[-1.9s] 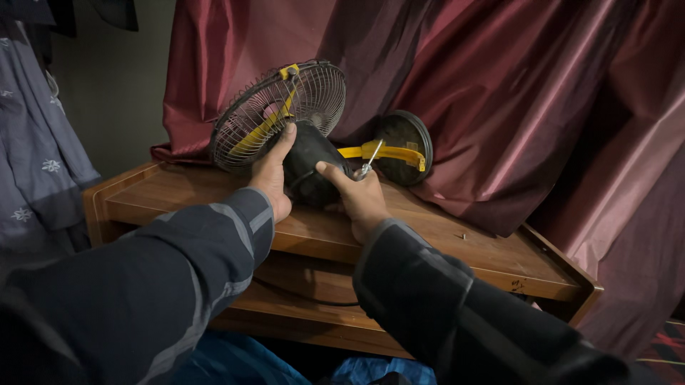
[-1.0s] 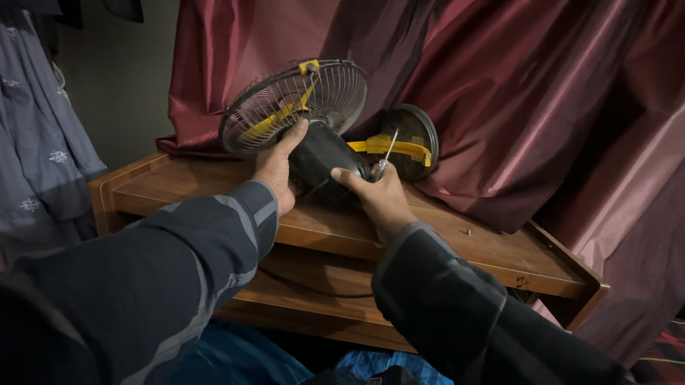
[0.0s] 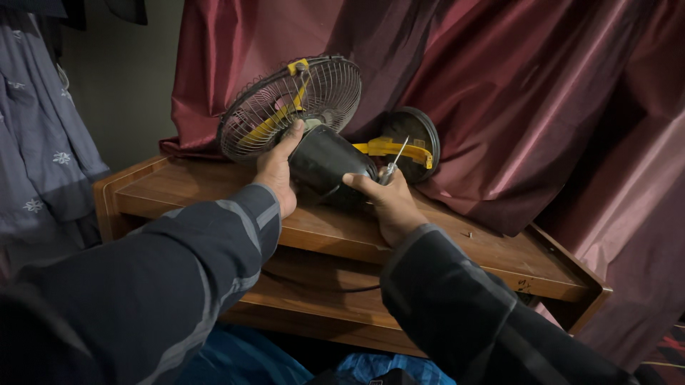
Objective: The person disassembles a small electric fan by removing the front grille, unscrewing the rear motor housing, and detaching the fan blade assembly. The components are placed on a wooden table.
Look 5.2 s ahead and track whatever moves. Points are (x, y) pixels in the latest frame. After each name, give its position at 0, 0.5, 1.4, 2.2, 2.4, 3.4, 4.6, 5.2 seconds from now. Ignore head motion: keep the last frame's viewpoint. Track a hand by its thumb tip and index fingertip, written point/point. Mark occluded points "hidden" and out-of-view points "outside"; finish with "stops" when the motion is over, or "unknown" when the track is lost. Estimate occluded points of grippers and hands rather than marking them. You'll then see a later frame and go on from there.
fan head with wire grille, yellow blades and motor: (290, 111) (270, 113) (279, 109) (280, 106) (281, 106) (278, 105) (283, 110) (266, 105)
black plastic motor housing: (332, 166) (358, 169) (363, 172) (378, 170) stops
small clear-handled screwdriver: (392, 166) (419, 167) (416, 170) (339, 160) (339, 162) (331, 165) stops
left hand: (299, 125)/(297, 129) (270, 117)/(278, 131) (286, 120)/(294, 126) (286, 120)/(297, 124) (289, 120)/(298, 125) (290, 119)/(297, 127) (291, 114)/(307, 126) (269, 116)/(298, 125)
right hand: (349, 176)/(360, 165) (387, 165)/(386, 162) (395, 165)/(402, 181) (327, 161)/(324, 178) (327, 163)/(327, 180) (317, 161)/(313, 179) (316, 178)/(333, 149) (334, 171)/(329, 175)

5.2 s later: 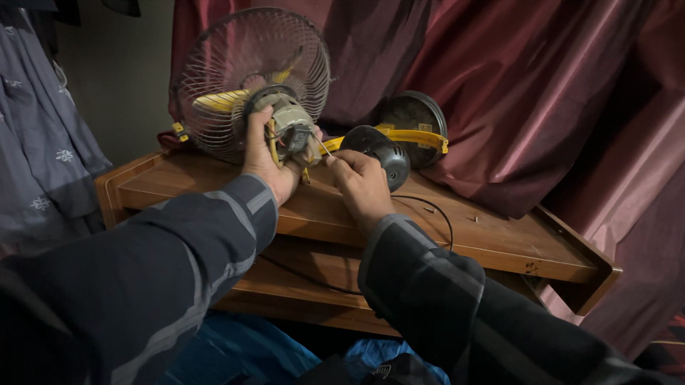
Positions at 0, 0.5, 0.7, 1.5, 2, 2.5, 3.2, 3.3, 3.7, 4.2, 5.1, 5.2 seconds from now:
fan head with wire grille, yellow blades and motor: (260, 94) (265, 96) (265, 96) (266, 96) (271, 100) (261, 94) (271, 98) stops
left hand: (263, 105)/(294, 114) (268, 107)/(295, 116) (269, 108)/(293, 117) (271, 109)/(297, 119) (279, 112)/(300, 118) (255, 102)/(283, 109) (255, 103)/(284, 113) (254, 103)/(284, 110) (253, 103)/(287, 112) (256, 105)/(290, 118) (254, 102)/(280, 111) (253, 101)/(282, 109)

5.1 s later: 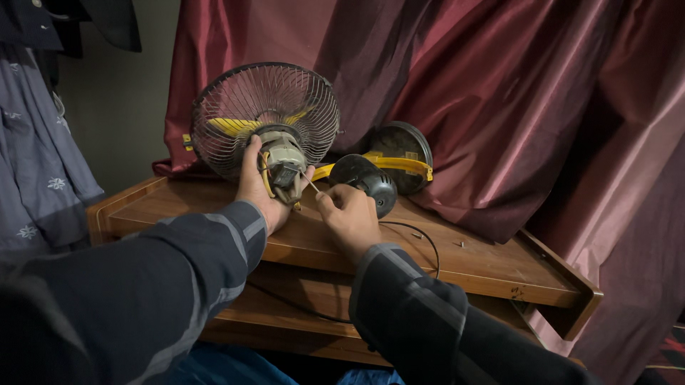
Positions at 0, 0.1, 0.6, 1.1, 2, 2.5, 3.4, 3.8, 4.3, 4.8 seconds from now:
small clear-handled screwdriver: (315, 188) (315, 188) (318, 190) (313, 185) (318, 187) (327, 195) (326, 193) (325, 194) (320, 189) (320, 187)
left hand: (251, 136)/(276, 143) (250, 135)/(278, 141) (252, 135)/(280, 141) (251, 135)/(281, 146) (255, 140)/(283, 146) (258, 135)/(285, 145) (262, 135)/(296, 147) (257, 137)/(289, 151) (254, 138)/(296, 154) (257, 139)/(297, 159)
right hand: (320, 193)/(324, 205) (319, 195)/(324, 205) (326, 195)/(324, 194) (324, 192)/(327, 207) (330, 190)/(329, 194) (321, 198)/(332, 191) (322, 196)/(333, 193) (320, 195)/(332, 197) (325, 192)/(329, 205) (324, 190)/(326, 197)

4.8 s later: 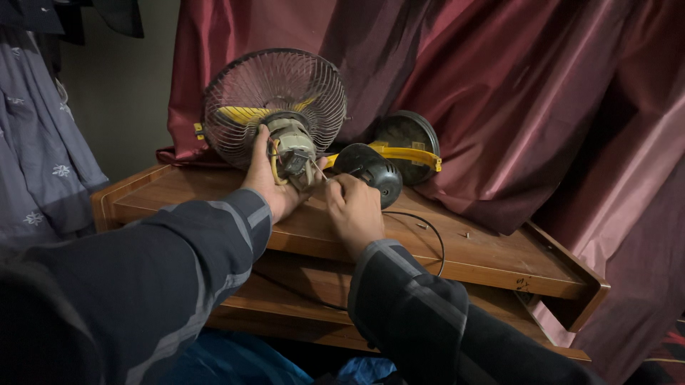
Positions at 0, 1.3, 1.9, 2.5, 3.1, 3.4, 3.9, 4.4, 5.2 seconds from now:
small clear-handled screwdriver: (323, 175) (325, 181) (325, 186) (335, 191) (333, 182) (331, 181) stops
left hand: (259, 126)/(300, 147) (266, 126)/(301, 142) (267, 128)/(289, 146) (269, 127)/(294, 140) (286, 132)/(299, 147) (290, 136)/(303, 148) (291, 137)/(302, 150) stops
right hand: (328, 178)/(329, 186) (327, 184)/(335, 187) (331, 193)/(337, 193) (329, 194)/(339, 187) (329, 182)/(332, 167) (322, 179)/(321, 155) (323, 178)/(317, 157) (325, 179)/(319, 158) (330, 162)/(323, 168)

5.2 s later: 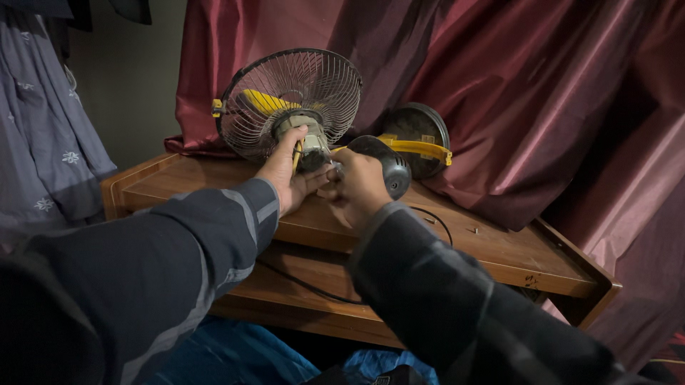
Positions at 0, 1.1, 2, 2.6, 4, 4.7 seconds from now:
fan head with wire grille, yellow blades and motor: (293, 111) (287, 112) (297, 111) (300, 113) (311, 110) (313, 112)
small clear-handled screwdriver: (334, 169) (322, 151) (324, 151) (316, 149) (337, 157) (351, 160)
right hand: (336, 154)/(329, 160) (324, 154)/(320, 154) (330, 155)/(329, 148) (322, 160)/(318, 147) (330, 163)/(335, 143) (337, 163)/(347, 145)

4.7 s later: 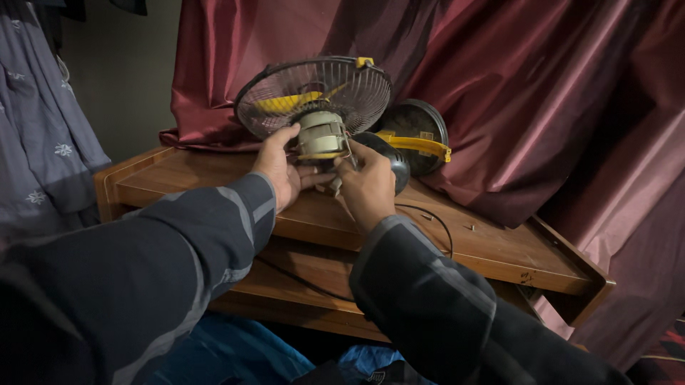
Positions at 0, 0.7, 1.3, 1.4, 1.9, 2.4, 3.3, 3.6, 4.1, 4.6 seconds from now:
fan head with wire grille, yellow blades and motor: (314, 107) (305, 107) (302, 106) (297, 107) (296, 107) (297, 108) (290, 108) (290, 109) stops
small clear-handled screwdriver: (351, 156) (352, 145) (337, 143) (331, 148) (311, 146) (309, 146) hidden hidden hidden (320, 148)
left hand: (295, 123)/(308, 136) (293, 113)/(321, 130) (289, 114)/(316, 134) (285, 113)/(309, 131) (289, 113)/(305, 137) (291, 115)/(300, 133) (295, 115)/(292, 134) (298, 114)/(290, 142) (303, 112)/(292, 145) (299, 115)/(317, 145)
right hand: (338, 159)/(348, 141) (337, 145)/(343, 139) (336, 145)/(339, 128) (331, 153)/(333, 137) (315, 152)/(311, 152) (319, 150)/(311, 165) (316, 149)/(315, 167) (321, 151)/(315, 166) (321, 169)/(322, 151) (327, 161)/(316, 164)

